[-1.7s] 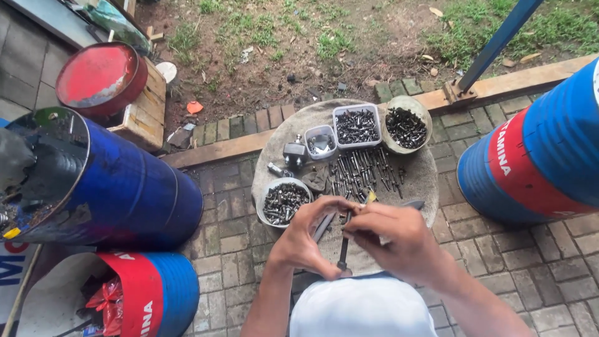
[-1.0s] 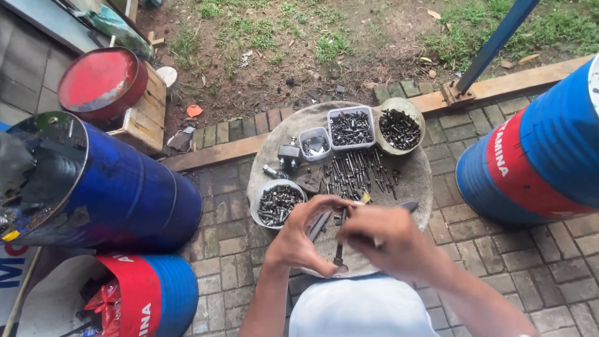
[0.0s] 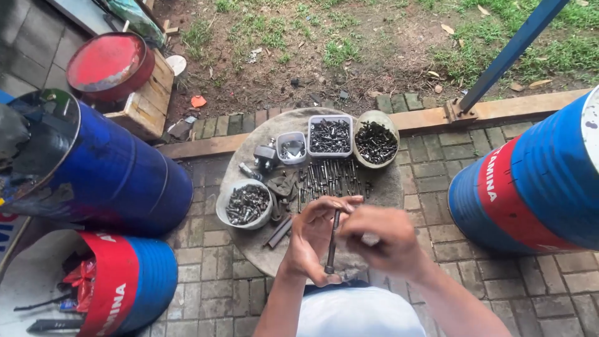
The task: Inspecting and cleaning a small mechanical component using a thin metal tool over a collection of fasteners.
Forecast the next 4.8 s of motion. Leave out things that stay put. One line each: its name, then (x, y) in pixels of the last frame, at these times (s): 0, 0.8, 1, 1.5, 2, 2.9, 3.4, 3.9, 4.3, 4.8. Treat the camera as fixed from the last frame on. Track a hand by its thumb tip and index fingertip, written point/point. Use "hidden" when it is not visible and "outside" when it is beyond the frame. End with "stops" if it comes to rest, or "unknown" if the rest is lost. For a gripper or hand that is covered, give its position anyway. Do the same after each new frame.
long dark metal bolt: (333, 242) (345, 240) (333, 238) (317, 225) (315, 233) (313, 233) (316, 226) (315, 232) stops
left hand: (339, 282)/(340, 208) (351, 281)/(348, 203) (338, 278)/(338, 202) (327, 264)/(322, 192) (327, 271)/(316, 197) (325, 268)/(299, 205) (329, 260)/(312, 202) (323, 268)/(312, 205) (320, 271)/(308, 202) (316, 269)/(307, 202)
right hand: (341, 243)/(341, 242) (348, 235)/(353, 227) (336, 238)/(341, 230) (325, 229)/(328, 222) (330, 246)/(325, 240) (334, 239)/(328, 219) (333, 244)/(323, 235) (331, 238)/(322, 227) (328, 257)/(316, 243) (325, 258)/(311, 245)

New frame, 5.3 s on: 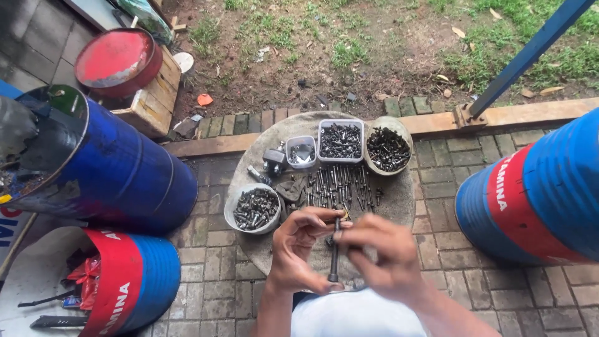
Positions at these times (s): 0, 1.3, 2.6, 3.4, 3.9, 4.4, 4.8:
long dark metal bolt: (335, 250) (341, 252) (346, 257) (346, 252) (347, 253) (340, 251) (337, 253)
small dark cleaning tool: hidden hidden (349, 246) (361, 247) (358, 257) (349, 243) (341, 268)
left hand: (338, 285)/(324, 224) (339, 283)/(321, 240) (348, 296)/(336, 230) (348, 289)/(335, 228) (348, 290)/(341, 223) (341, 290)/(344, 224) (340, 288)/(342, 228)
right hand: (345, 253)/(335, 242) (348, 243)/(338, 237) (357, 261)/(352, 248) (363, 251)/(362, 242) (362, 267)/(367, 248) (355, 257)/(354, 241) (349, 281)/(340, 272)

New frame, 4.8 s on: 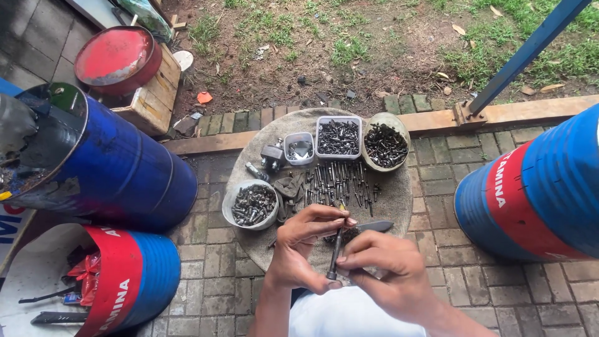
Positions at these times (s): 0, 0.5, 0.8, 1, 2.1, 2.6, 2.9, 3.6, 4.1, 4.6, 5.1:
long dark metal bolt: (336, 251) (337, 254) (339, 252) (339, 250) (340, 249) (343, 255) (350, 254) (356, 255) (361, 262) (349, 264) (314, 250)
small dark cleaning tool: (341, 266) (344, 256) (346, 250) hidden hidden hidden (353, 241) (359, 248) (363, 253) (349, 251) (333, 249)
left hand: (339, 285)/(341, 225) (342, 285)/(343, 225) (343, 288)/(340, 214) (340, 289)/(337, 212) (346, 281)/(341, 216) (349, 291)/(342, 226) (354, 290)/(347, 230) (362, 299)/(352, 231) (366, 302)/(354, 235) (353, 304)/(341, 241) (316, 289)/(304, 227)
right hand: (349, 279)/(340, 269) (348, 278)/(341, 269) (350, 264)/(344, 255) (347, 275)/(339, 267) (349, 250)/(344, 241) (352, 256)/(347, 250) (357, 251)/(353, 242) (362, 267)/(361, 259) (368, 255)/(360, 251) (352, 246)/(347, 251) (340, 259)/(339, 243)

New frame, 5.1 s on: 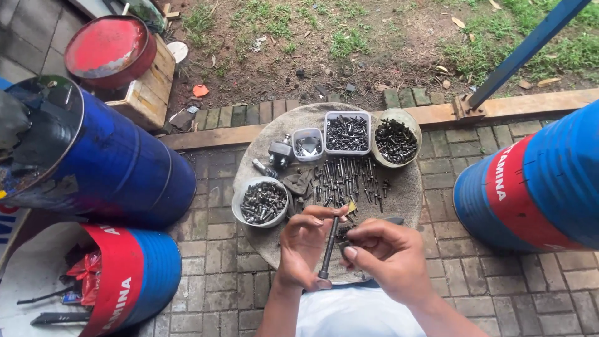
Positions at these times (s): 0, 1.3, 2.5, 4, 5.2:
long dark metal bolt: (329, 247) (313, 243) stops
small dark cleaning tool: (344, 245) (332, 233) (324, 232) (320, 230) (314, 247)
left hand: (332, 286)/(320, 225) (308, 282)/(314, 223) (313, 281)/(314, 229) (310, 275)/(313, 222) (305, 281)/(313, 213)
right hand: (351, 256)/(350, 239) (337, 244)/(340, 232) (325, 241)/(321, 234) (323, 239)/(318, 229) (316, 256)/(312, 248)

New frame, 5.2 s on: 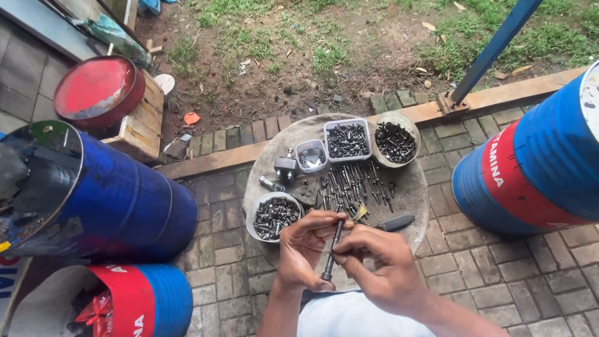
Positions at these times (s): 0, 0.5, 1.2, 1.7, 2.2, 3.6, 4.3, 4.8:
long dark metal bolt: (333, 250) (324, 241) (326, 238) (328, 234) (330, 235) (344, 256) (335, 250) (334, 251)
small dark cleaning tool: (336, 255) (349, 237) (337, 228) hidden hidden hidden hidden hidden
left hand: (334, 289)/(332, 220) (320, 279)/(321, 211) (322, 276)/(324, 224) (321, 269)/(325, 225) (323, 272)/(327, 227) (353, 293)/(336, 223) (336, 287)/(328, 227) (330, 290)/(328, 230)
right hand: (339, 263)/(335, 256) (354, 249)/(350, 235) (338, 240)/(341, 228) (333, 251)/(337, 246) (331, 258)/(335, 254) (352, 239)/(350, 244) (342, 263)/(340, 251) (343, 262)/(340, 250)

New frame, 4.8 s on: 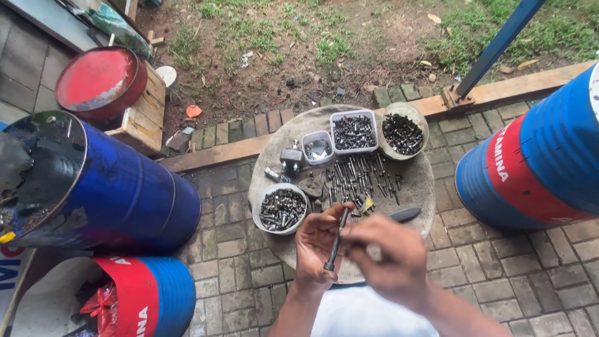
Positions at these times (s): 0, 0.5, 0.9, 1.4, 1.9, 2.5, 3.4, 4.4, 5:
long dark metal bolt: (337, 240) (332, 241) (329, 240) (335, 238) (340, 226) (390, 231) (398, 236) (396, 229) (395, 232)
small dark cleaning tool: hidden hidden hidden hidden hidden (385, 226) (398, 223) (395, 228) (390, 224)
left hand: (334, 278)/(332, 219) (330, 280)/(328, 223) (326, 280)/(326, 225) (332, 277)/(331, 223) (336, 263)/(337, 216) (403, 276)/(379, 214) (409, 264)/(393, 206) (404, 260)/(398, 203) (403, 262)/(401, 208)
right hand: (347, 251)/(343, 238) (344, 253)/(337, 241) (341, 258)/(334, 245) (344, 258)/(337, 246) (347, 247)/(346, 235) (392, 224)/(385, 227) (406, 230)/(398, 225) (404, 235)/(395, 229) (399, 229)/(394, 225)

